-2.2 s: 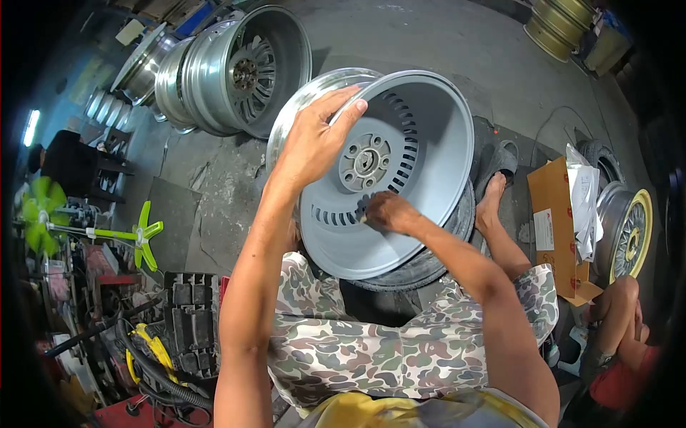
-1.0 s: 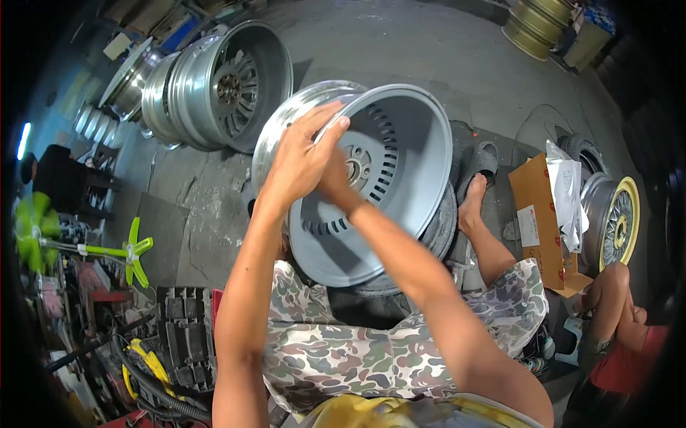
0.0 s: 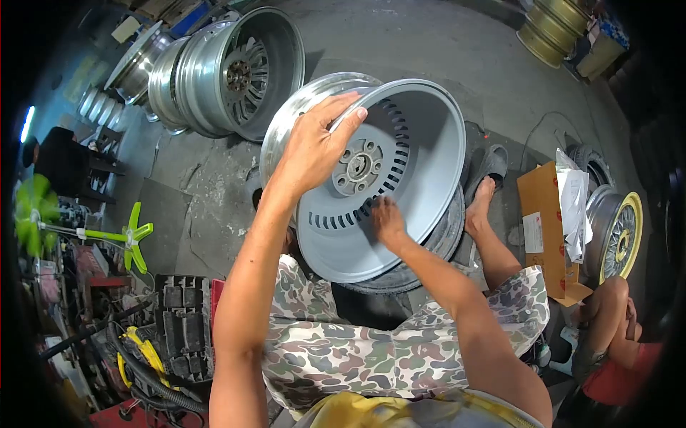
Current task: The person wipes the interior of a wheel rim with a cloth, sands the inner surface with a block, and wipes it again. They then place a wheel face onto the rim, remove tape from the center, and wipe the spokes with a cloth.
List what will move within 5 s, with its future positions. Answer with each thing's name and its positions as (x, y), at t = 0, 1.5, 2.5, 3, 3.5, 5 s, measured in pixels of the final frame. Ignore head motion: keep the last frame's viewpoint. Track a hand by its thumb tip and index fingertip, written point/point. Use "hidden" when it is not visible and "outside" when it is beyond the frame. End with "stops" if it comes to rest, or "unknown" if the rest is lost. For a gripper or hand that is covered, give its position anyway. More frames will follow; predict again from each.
silver wheel rim with grey slotted interior: (367, 174) (369, 180) (357, 182) (349, 181) (355, 183) (359, 179)
small tan sanding block: (374, 205) (399, 121) (391, 227) (363, 263) (334, 266) (321, 234)
left hand: (363, 114)/(358, 96) (365, 120)/(360, 100) (351, 140)/(359, 101) (356, 126)/(349, 97) (360, 134)/(357, 103) (354, 129)/(352, 100)
right hand: (377, 219)/(379, 214) (400, 113)/(392, 110) (393, 228)/(386, 219) (380, 268)/(368, 258) (354, 281)/(344, 269) (324, 240)/(319, 235)

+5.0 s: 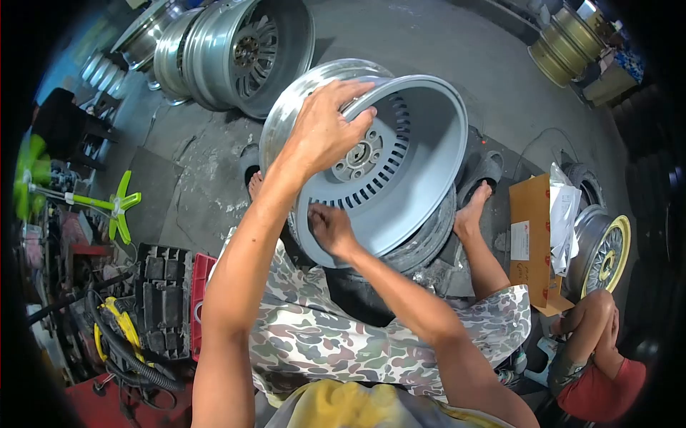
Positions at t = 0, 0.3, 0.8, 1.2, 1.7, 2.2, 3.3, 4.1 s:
silver wheel rim with grey slotted interior: (367, 160) (371, 164) (390, 185) (405, 197) (379, 173) (390, 172) (389, 162) (380, 151)
small tan sanding block: (315, 215) (421, 167) (398, 141) (389, 251) (348, 247) (354, 248) (432, 190) (403, 172)
left hand: (369, 110)/(370, 83) (378, 113)/(375, 86) (408, 124)/(407, 107) (411, 118)/(412, 112) (280, 167)/(280, 167) (289, 136)/(289, 145) (347, 114)/(366, 77) (361, 116)/(372, 83)
right hand: (317, 221)/(313, 216) (421, 192)/(415, 178) (401, 163)/(394, 147) (389, 254)/(390, 239) (335, 271)/(348, 257) (337, 264)/(353, 262) (433, 201)/(425, 192) (401, 190)/(397, 188)

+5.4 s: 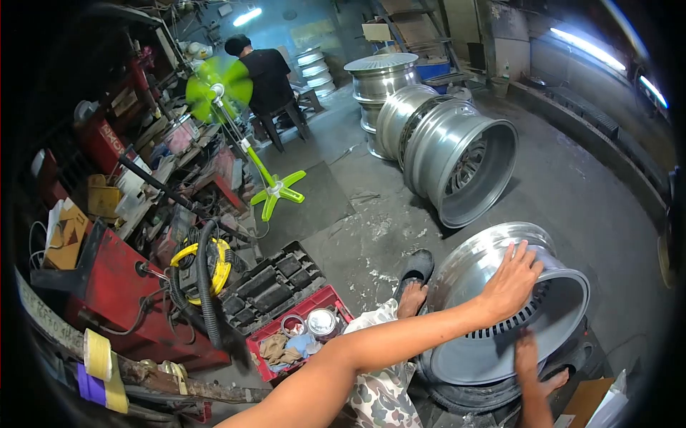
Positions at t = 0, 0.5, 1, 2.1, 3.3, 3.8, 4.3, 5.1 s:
silver wheel rim with grey slotted interior: (506, 305) (513, 313) (513, 313) (514, 311) (508, 318) (511, 322) (514, 320) (524, 317)
small tan sanding block: (523, 335) (447, 363) (499, 369) (504, 346) hidden (488, 382) (452, 367) hidden
left hand: (523, 282)/(538, 261) (527, 298)/(545, 276) (531, 273)/(537, 252) (530, 274)/(536, 254) (540, 260)/(536, 263) (542, 274)/(541, 268) (510, 250)/(509, 236) (525, 250)/(504, 251)
right hand: (519, 346)/(520, 335) (452, 369)/(450, 361) (496, 378)/(500, 366) (506, 351)/(505, 342) (576, 333)/(579, 328) (499, 376)/(500, 374) (445, 384)/(450, 376) (437, 361)/(448, 357)

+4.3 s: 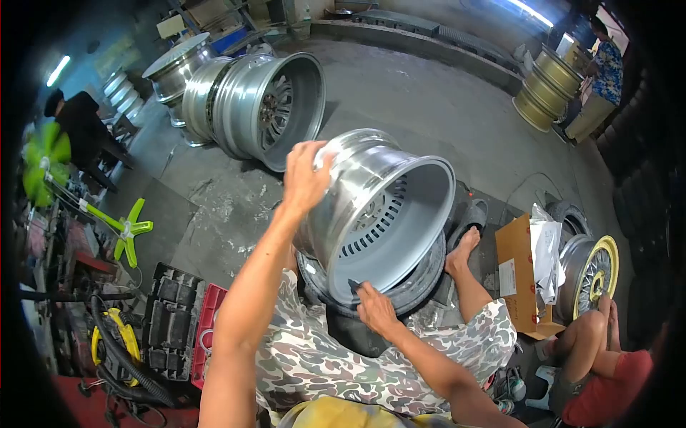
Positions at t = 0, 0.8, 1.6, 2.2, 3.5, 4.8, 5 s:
silver wheel rim with grey slotted interior: (377, 214) (383, 206) (380, 199) (373, 192) (366, 193) (368, 200) (367, 200)
small tan sanding block: (355, 287) hidden (325, 256) (390, 230) hidden hidden (334, 252)
left hand: (330, 155)/(323, 144) (345, 148)/(328, 161) (362, 178)/(377, 150) (354, 169)/(372, 145) (353, 171)/(366, 146) stops
right hand: (361, 304)/(359, 295) (331, 289)/(340, 280) (320, 255)/(314, 245) (385, 237)/(387, 231) (314, 237)/(310, 234) (314, 226)/(309, 225) (332, 251)/(329, 251)

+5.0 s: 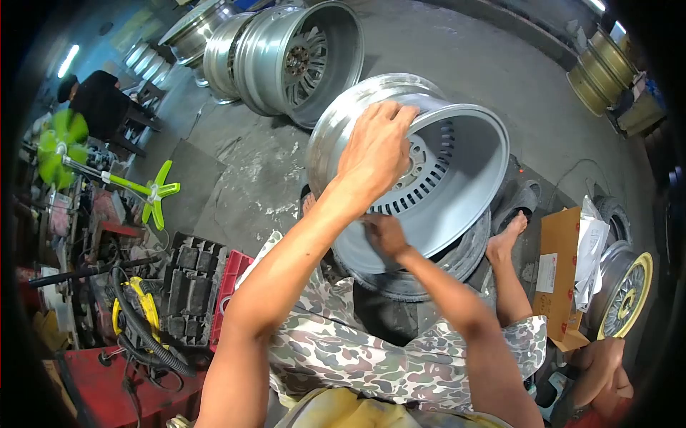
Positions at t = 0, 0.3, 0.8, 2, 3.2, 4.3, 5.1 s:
silver wheel rim with grey slotted interior: (409, 173) (410, 177) (414, 179) (417, 179) (427, 194) (401, 232) (386, 224)
small tan sanding block: (368, 223) (366, 229) (410, 240) (370, 233) (482, 286) (421, 343) (399, 346)
left hand: (398, 140)/(413, 111) (402, 140)/(416, 112) (426, 128)/(418, 110) (405, 131)/(414, 104) (410, 115)/(410, 102) (460, 190)/(451, 184) (458, 188)/(446, 175)
right hand: (366, 222)/(362, 221) (364, 228)/(363, 228) (410, 251)/(403, 239) (370, 236)/(365, 232) (490, 286)/(487, 281) (433, 350)/(430, 338) (409, 352)/(403, 344)

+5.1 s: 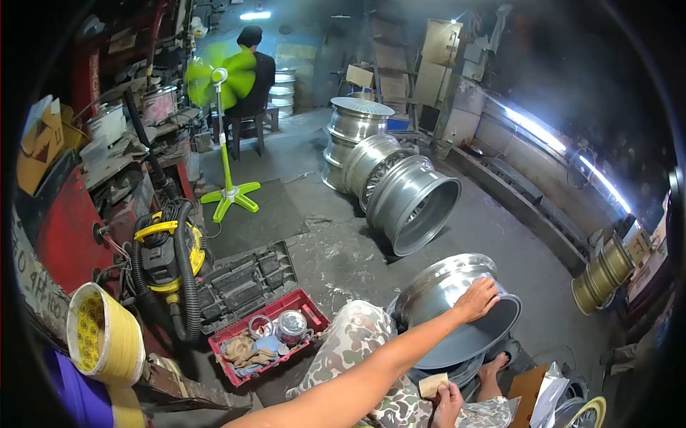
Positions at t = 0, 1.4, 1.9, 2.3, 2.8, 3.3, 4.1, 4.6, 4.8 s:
silver wheel rim with grey slotted interior: (457, 310) (490, 328) (488, 330) (484, 333) (484, 332) (491, 320) (479, 307) (484, 322) (485, 328)
small tan sanding block: (433, 385) (452, 400) stops
small purple cloth: hidden hidden hidden hidden hidden (548, 394) (516, 309) (510, 327) (510, 332)
left hand: (498, 299)/(494, 294) (493, 302)/(494, 295) (491, 298)/(491, 290) (492, 298)/(492, 290) (491, 297)/(491, 289) (493, 284)/(492, 279) (479, 261)/(477, 259) (485, 279)/(482, 276) (491, 291)/(488, 287)
right hand: (441, 388)/(436, 384) (461, 405)/(462, 406) outside outside (528, 412)/(520, 419) (541, 397)/(551, 392) (513, 312)/(517, 310) (505, 331)/(512, 326) (506, 335)/(512, 330)

